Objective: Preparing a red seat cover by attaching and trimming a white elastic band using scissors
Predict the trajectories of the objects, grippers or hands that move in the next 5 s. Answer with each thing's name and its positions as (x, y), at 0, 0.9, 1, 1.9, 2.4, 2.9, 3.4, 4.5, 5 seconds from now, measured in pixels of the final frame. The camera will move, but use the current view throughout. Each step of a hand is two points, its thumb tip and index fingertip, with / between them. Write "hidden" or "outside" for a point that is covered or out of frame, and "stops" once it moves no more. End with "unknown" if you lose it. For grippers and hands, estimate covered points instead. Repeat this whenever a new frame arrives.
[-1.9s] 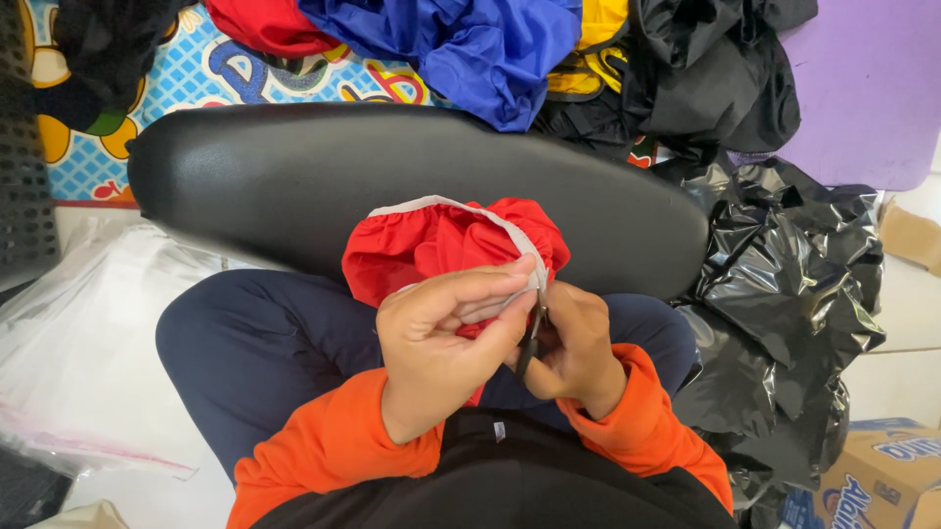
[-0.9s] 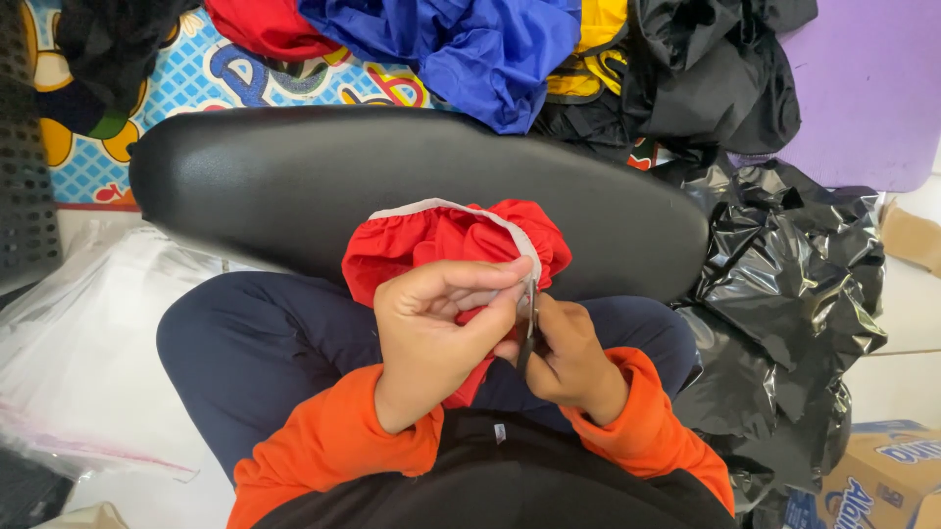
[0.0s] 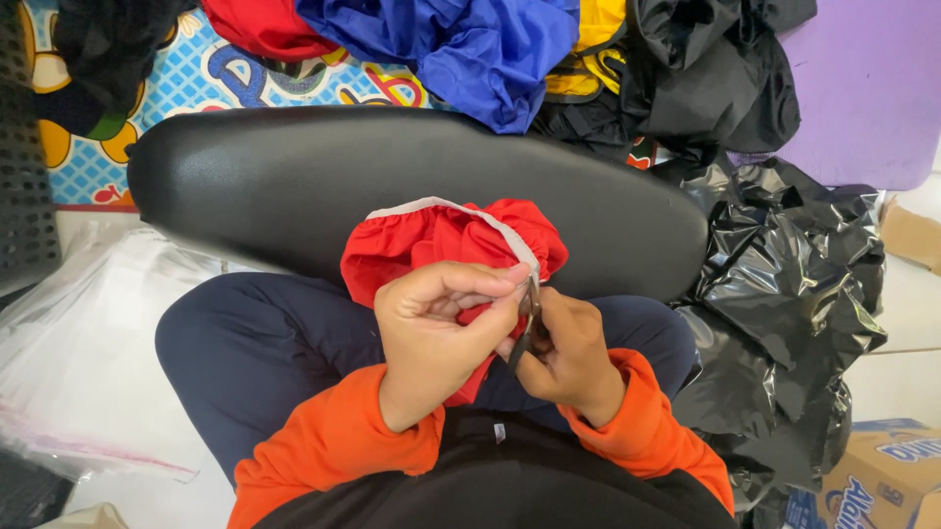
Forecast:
red seat cover with white elastic trim: (453, 250) (455, 242) (461, 241) (465, 259) (547, 344) (531, 350) (513, 343) (469, 357) (485, 359)
black-handled scissors: (529, 320) (649, 313) (683, 305) (577, 333) (690, 373) (668, 398) (738, 352) (584, 368) (670, 340)
left hand: (525, 298)/(509, 288) (514, 294)/(501, 281) (515, 301)/(509, 289) (511, 342)/(511, 325) (517, 416)/(520, 417) (424, 407)/(427, 412) (341, 341)/(357, 344) (448, 352)/(446, 353) (440, 335)/(426, 338)
right hand: (491, 335)/(521, 330) (597, 330)/(594, 303) (639, 302)/(645, 278) (525, 316)/(538, 303) (631, 427)/(627, 354) (628, 440)/(635, 377) (677, 380)/(690, 356) (529, 358)/(551, 329) (611, 372)/(611, 332)

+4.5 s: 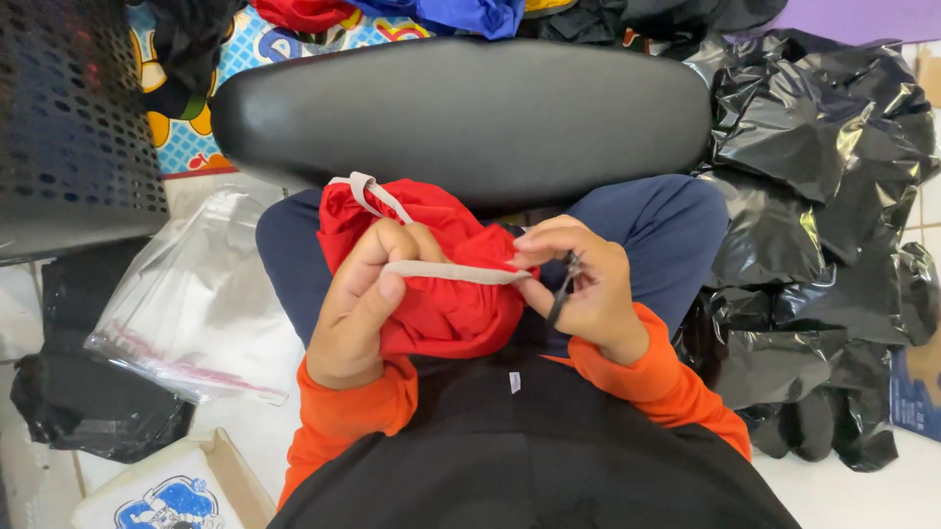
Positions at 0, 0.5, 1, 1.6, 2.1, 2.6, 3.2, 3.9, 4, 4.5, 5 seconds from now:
red seat cover with white elastic trim: (437, 287) (451, 286) (474, 252) (440, 224) (479, 286) (463, 285) (473, 240) (471, 273) (481, 278) (497, 268) (521, 250)
black-handled scissors: (566, 282) (653, 238) (650, 260) (558, 291) (667, 249) (663, 278) (643, 271) (661, 242) (679, 241) (725, 210) (801, 160)
left hand: (395, 281)/(402, 284) (388, 268)/(382, 274) (476, 309)/(456, 246) (486, 277)/(473, 263) (409, 272)/(395, 260) (368, 258)/(367, 250) (471, 270)/(463, 261) (391, 259)/(389, 257) (394, 261)/(392, 257) (416, 276)/(411, 275) (434, 286)/(425, 272)
right hand: (510, 281)/(527, 248) (594, 281)/(591, 241) (581, 304)/(584, 247) (497, 269)/(539, 235) (595, 261)/(621, 224) (586, 287)/(591, 262) (547, 265)/(596, 228) (583, 254)/(602, 243) (605, 257)/(626, 240) (651, 236)/(673, 211) (690, 200)/(725, 164)

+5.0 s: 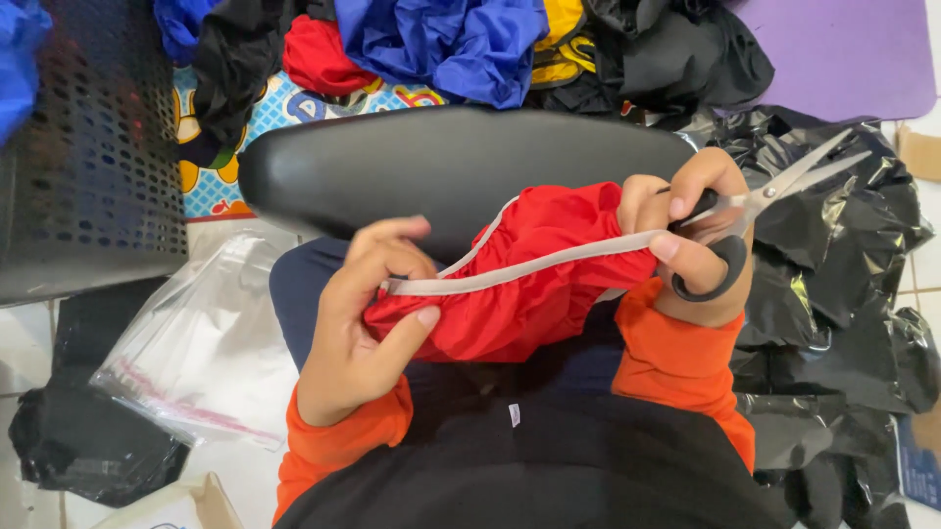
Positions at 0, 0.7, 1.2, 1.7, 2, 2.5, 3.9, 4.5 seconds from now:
red seat cover with white elastic trim: (515, 279) (531, 265) (502, 262) (497, 250) (500, 250) (502, 247) (471, 265) (456, 266)
black-handled scissors: (750, 206) (689, 169) (634, 367) (560, 305) (563, 306) (553, 309) (584, 237) (555, 227)
left hand: (437, 308)/(430, 296) (511, 266)/(521, 242) (471, 276)/(488, 253) (464, 284)/(493, 264) (467, 284)/(495, 268) (464, 286)/(493, 268) (414, 239)/(420, 235) (386, 224)/(386, 224)
right hand: (662, 239)/(688, 210) (611, 213)/(635, 176) (604, 411)/(579, 353) (608, 352)/(560, 357) (616, 351)/(568, 357) (605, 346)/(558, 355) (535, 235)/(539, 206) (485, 247)/(512, 202)

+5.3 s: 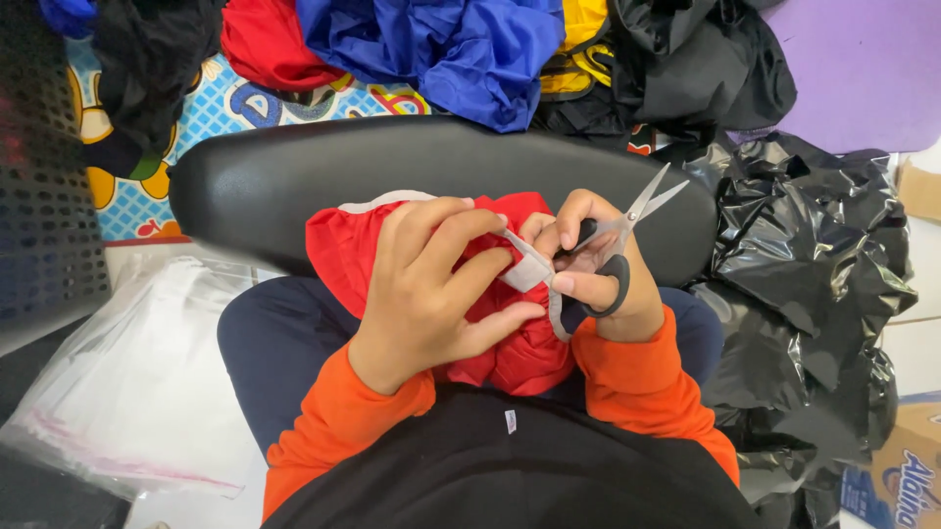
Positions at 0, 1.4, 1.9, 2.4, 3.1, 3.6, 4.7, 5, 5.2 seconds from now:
red seat cover with white elastic trim: (493, 294) (479, 302) (488, 302) (481, 306) (477, 309) (475, 308) (481, 307) stops
black-handled scissors: (620, 231) (613, 254) (670, 246) (593, 320) (563, 309) stops
left hand: (535, 295)/(511, 258) (528, 302)/(484, 290) (499, 253)/(502, 288) (501, 265)/(499, 288) (496, 264)/(506, 286) (501, 260)/(506, 280) (509, 261)/(517, 275) (514, 266)/(518, 274) (519, 266)/(519, 273)
right hand: (559, 284)/(576, 244) (532, 284)/(573, 262) (583, 283)/(607, 247) (548, 362)/(595, 326) (545, 339)/(546, 306) (545, 329)/(543, 287) (536, 354)/(574, 326) (542, 342)/(566, 319) (544, 336)/(571, 317)

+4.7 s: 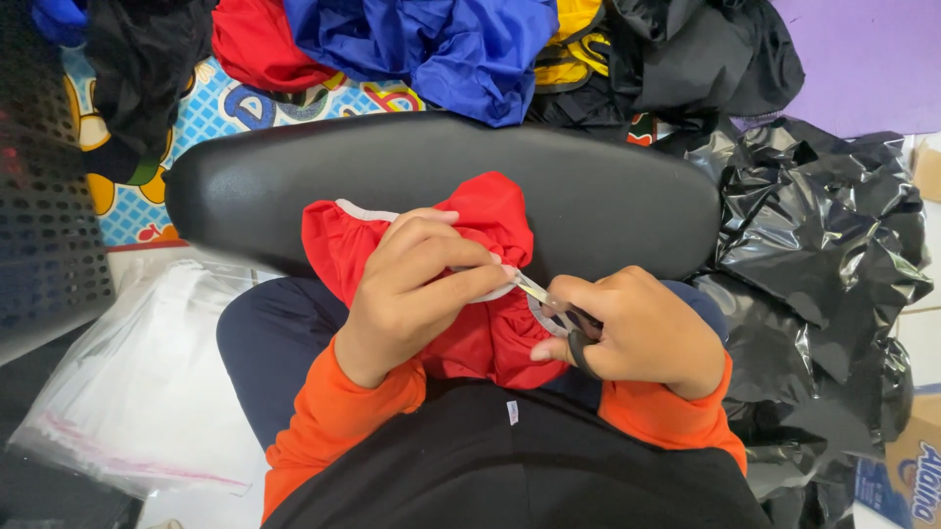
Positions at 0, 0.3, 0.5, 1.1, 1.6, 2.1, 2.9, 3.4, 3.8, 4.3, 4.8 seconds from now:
red seat cover with white elastic trim: (473, 312) (475, 311) (479, 311) (485, 316) (485, 319) (494, 262) (499, 264) (482, 312) (485, 313) (456, 323) (451, 326)
black-handled scissors: (556, 307) (557, 305) (557, 301) (570, 285) (601, 300) (689, 256) (602, 292) (598, 258) (626, 276) (556, 334) (545, 334)
left hand: (499, 264)/(509, 277) (505, 269)/(510, 277) (510, 269)/(512, 275) (513, 280)/(515, 286) (506, 289)/(508, 298) (513, 299)/(512, 303) (509, 279)/(509, 286) (501, 266)/(509, 301) (494, 257)/(493, 302) (482, 270)/(497, 294) (483, 281)/(489, 312)
right hand: (534, 354)/(572, 325) (540, 341)/(564, 317) (542, 335)/(569, 316) (550, 305)/(565, 287) (540, 292)/(541, 269) (626, 233)/(618, 250) (550, 293)/(547, 287) (548, 287)/(554, 294) (616, 341)/(573, 315) (623, 363)/(571, 385) (611, 353)/(564, 389)

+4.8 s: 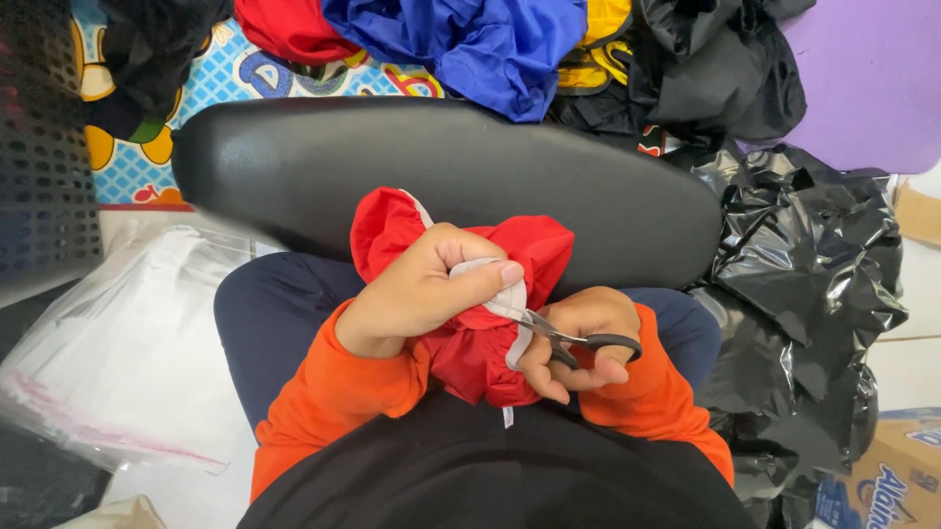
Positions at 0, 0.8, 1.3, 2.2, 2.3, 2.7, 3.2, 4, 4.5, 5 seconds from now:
red seat cover with white elastic trim: (470, 319) (467, 325) (467, 323) (467, 324) (466, 324) (465, 326) (461, 330) (464, 337) (463, 333) (465, 316)
black-handled scissors: (559, 336) (552, 341) (551, 338) (559, 342) (558, 340) (548, 340) (545, 341) (545, 341) (541, 336) (665, 284)
left hand: (508, 277)/(509, 309) (510, 288)/(501, 319) (516, 284)/(505, 317) (523, 273)/(489, 314) (526, 277)/(482, 314) (520, 276)/(475, 315) (515, 283)/(462, 312) (517, 288)/(456, 314) (515, 280)/(454, 311) (512, 263)/(456, 307)
right hand: (627, 363)/(569, 393) (605, 374)/(560, 393) (613, 371)/(562, 391) (614, 385)/(562, 390) (612, 386)/(562, 391) (594, 386)/(558, 389) (584, 389)/(556, 388) (586, 386)/(558, 387) (571, 387)/(552, 386) (640, 378)/(606, 341)

